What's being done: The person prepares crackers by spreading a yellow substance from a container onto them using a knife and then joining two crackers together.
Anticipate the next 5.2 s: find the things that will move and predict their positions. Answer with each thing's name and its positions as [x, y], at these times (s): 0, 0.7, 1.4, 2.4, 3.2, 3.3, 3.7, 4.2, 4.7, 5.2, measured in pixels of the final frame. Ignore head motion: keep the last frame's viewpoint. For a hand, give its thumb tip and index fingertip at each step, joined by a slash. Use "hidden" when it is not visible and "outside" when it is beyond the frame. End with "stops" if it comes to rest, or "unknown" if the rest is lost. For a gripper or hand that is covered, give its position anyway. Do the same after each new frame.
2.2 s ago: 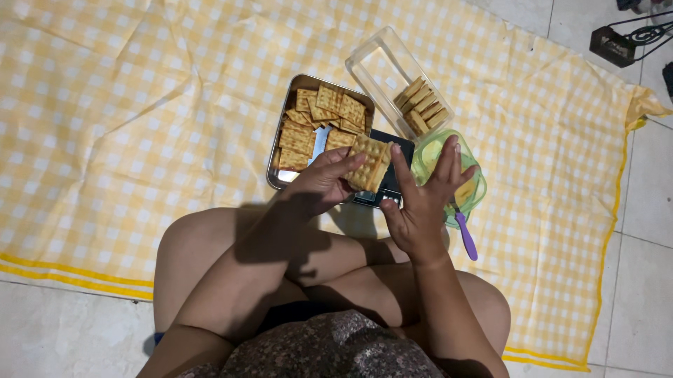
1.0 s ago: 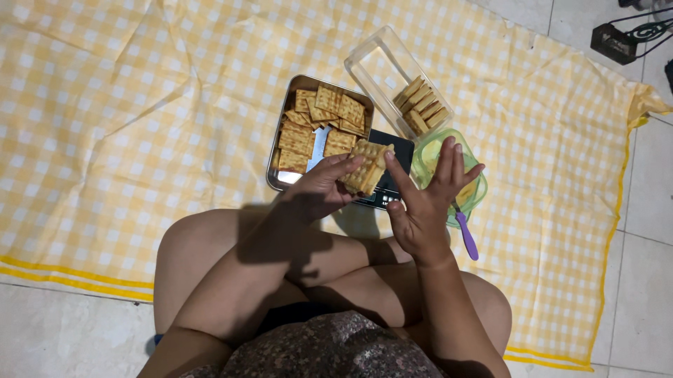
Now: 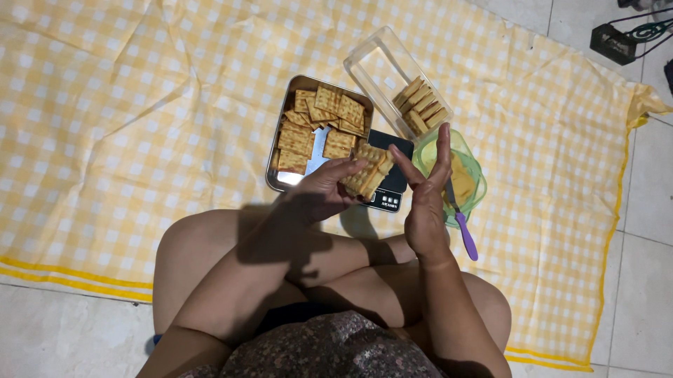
cracker sandwich with yellow filling: [369, 170] [366, 167] [362, 159] [361, 155] [363, 156] [362, 155] [360, 154] [359, 155] [358, 153] [364, 157]
left hand: [366, 162]/[371, 165] [360, 157]/[369, 163] [354, 152]/[362, 157] [355, 146]/[361, 152] [356, 150]/[362, 153] [356, 150]/[363, 152] [353, 147]/[360, 151] [354, 147]/[360, 152] [353, 148]/[357, 154] [360, 150]/[365, 157]
right hand: [431, 182]/[442, 131] [402, 195]/[373, 159] [388, 206]/[357, 172] [359, 208]/[363, 164] [362, 219]/[363, 172] [364, 218]/[365, 168] [367, 214]/[361, 168] [375, 217]/[364, 173] [384, 216]/[368, 176] [394, 197]/[379, 151]

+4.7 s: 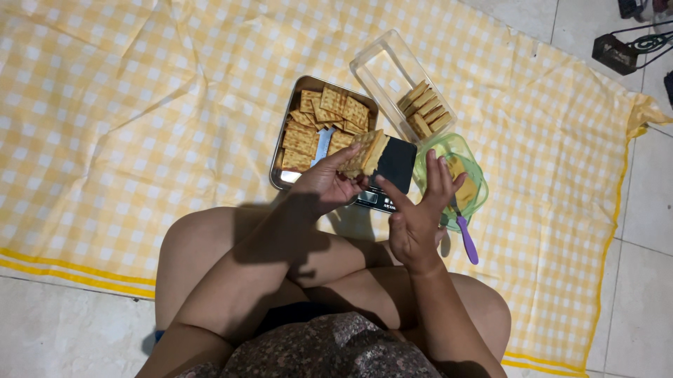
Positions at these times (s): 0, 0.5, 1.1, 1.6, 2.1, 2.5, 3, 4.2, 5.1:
cracker sandwich with yellow filling: [364, 154] [370, 159] [370, 159] [368, 165] [364, 164] [363, 160] [365, 163] [363, 156] [377, 166]
left hand: [359, 148]/[363, 155] [366, 151]/[370, 158] [366, 152]/[370, 159] [372, 151]/[372, 160] [365, 152]/[364, 164] [361, 147]/[359, 159] [365, 152]/[364, 161] [361, 148]/[360, 154] [377, 177]/[371, 156]
right hand: [391, 217]/[375, 177] [401, 198]/[387, 153] [399, 203]/[372, 165] [391, 197]/[386, 153] [368, 195]/[379, 152] [375, 204]/[381, 161] [373, 196]/[380, 152] [381, 202]/[385, 162] [382, 183]/[432, 152]

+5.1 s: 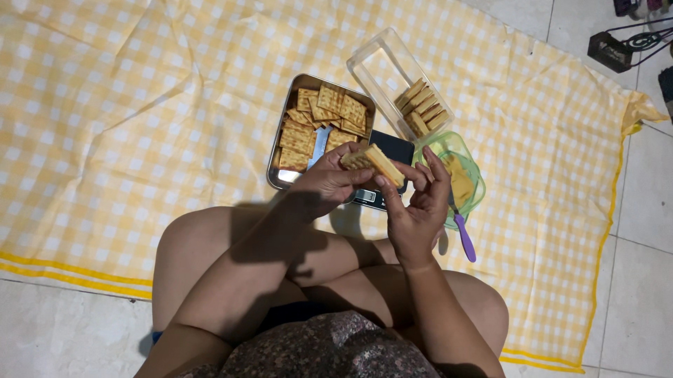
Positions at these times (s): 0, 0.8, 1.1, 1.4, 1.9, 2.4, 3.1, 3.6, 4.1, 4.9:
cracker sandwich with yellow filling: [374, 165] [365, 169] [365, 163] [363, 161] stops
left hand: [375, 175]/[369, 155] [367, 157]/[371, 162] [366, 152]/[371, 157] [367, 148]/[370, 156] [366, 150]/[368, 156] [360, 146]/[364, 151] [361, 146]/[360, 154] [363, 149]/[362, 158] [366, 149]/[363, 161] [360, 146]/[357, 157]
right hand: [380, 182]/[430, 150] [355, 208]/[382, 150] [356, 205]/[378, 156] [361, 201]/[378, 154] [372, 203]/[375, 160] [376, 207]/[380, 164] [375, 202]/[377, 163] [382, 194]/[378, 154] [377, 192]/[373, 155] [361, 204]/[347, 172]

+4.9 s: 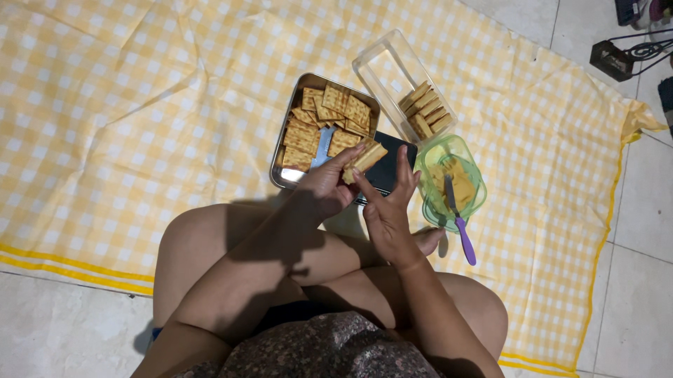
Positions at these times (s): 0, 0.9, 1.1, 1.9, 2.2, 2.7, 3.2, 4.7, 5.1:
cracker sandwich with yellow filling: [364, 162] [378, 168] [387, 170] [380, 174] [372, 164] [374, 166] [368, 160] [368, 161] [363, 163]
left hand: [366, 146]/[362, 158] [386, 168]/[374, 164] [389, 175]/[379, 163] [389, 182]/[382, 166] [371, 161]/[375, 152] [373, 158]/[379, 157] [369, 152]/[373, 154] [368, 154]/[372, 154] [368, 150]/[367, 161]
right hand: [367, 205]/[353, 173] [392, 175]/[436, 150] [396, 180]/[447, 141] [404, 176]/[447, 138] [434, 189]/[419, 158] [382, 205]/[394, 154] [390, 214]/[391, 168] [401, 211]/[376, 167] [360, 205]/[380, 154]

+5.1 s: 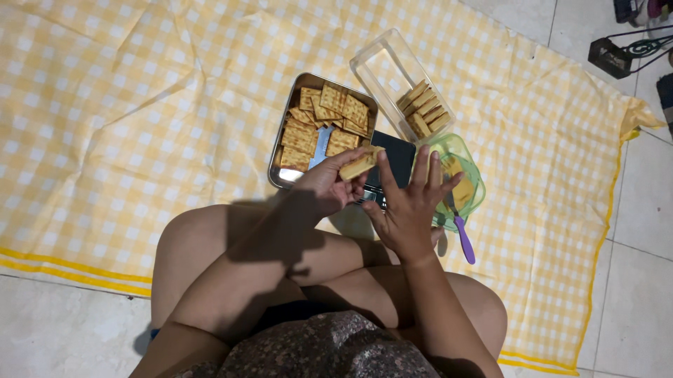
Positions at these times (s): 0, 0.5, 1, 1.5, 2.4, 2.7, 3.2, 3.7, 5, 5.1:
left hand: [365, 150]/[364, 161] [358, 148]/[355, 164] [366, 150]/[359, 163] [364, 151]/[358, 165] [361, 151]/[362, 163] [371, 156]/[374, 162] [366, 153]/[370, 159] [374, 165]/[381, 169] stops
right hand: [358, 205]/[377, 154] [354, 201]/[371, 159] [392, 192]/[389, 147] [355, 203]/[371, 155] [382, 210]/[343, 180] [405, 205]/[409, 148] [379, 222]/[383, 167] [388, 207]/[399, 143] [436, 198]/[441, 146] [421, 198]/[441, 149]

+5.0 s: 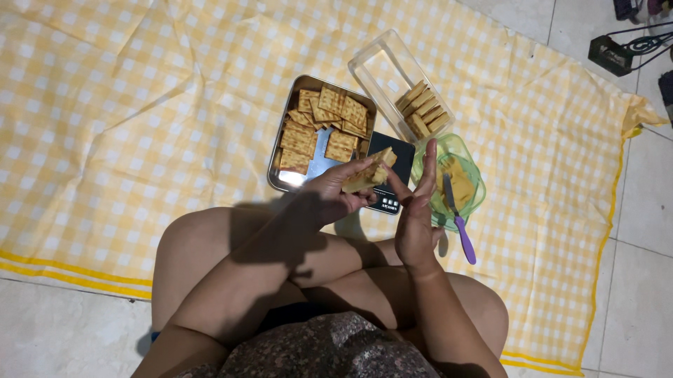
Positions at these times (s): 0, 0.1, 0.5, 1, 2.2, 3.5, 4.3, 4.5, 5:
cracker sandwich with yellow filling: [369, 171] [369, 171] [358, 173] [357, 172] [361, 168] [359, 166] [358, 164] [358, 163] [359, 154]
left hand: [373, 161]/[378, 167] [371, 162]/[376, 169] [364, 160]/[364, 171] [359, 159]/[356, 172] [363, 153]/[363, 166] [357, 155]/[353, 170] [359, 153]/[359, 169] [360, 154]/[358, 169] [358, 147]/[357, 159]
right hand: [434, 198]/[439, 146] [419, 199]/[440, 149] [371, 198]/[373, 158] [353, 205]/[355, 165] [385, 195]/[371, 158] [361, 200]/[344, 170] [438, 170]/[394, 163] [467, 147]/[488, 131] [430, 184]/[438, 181]

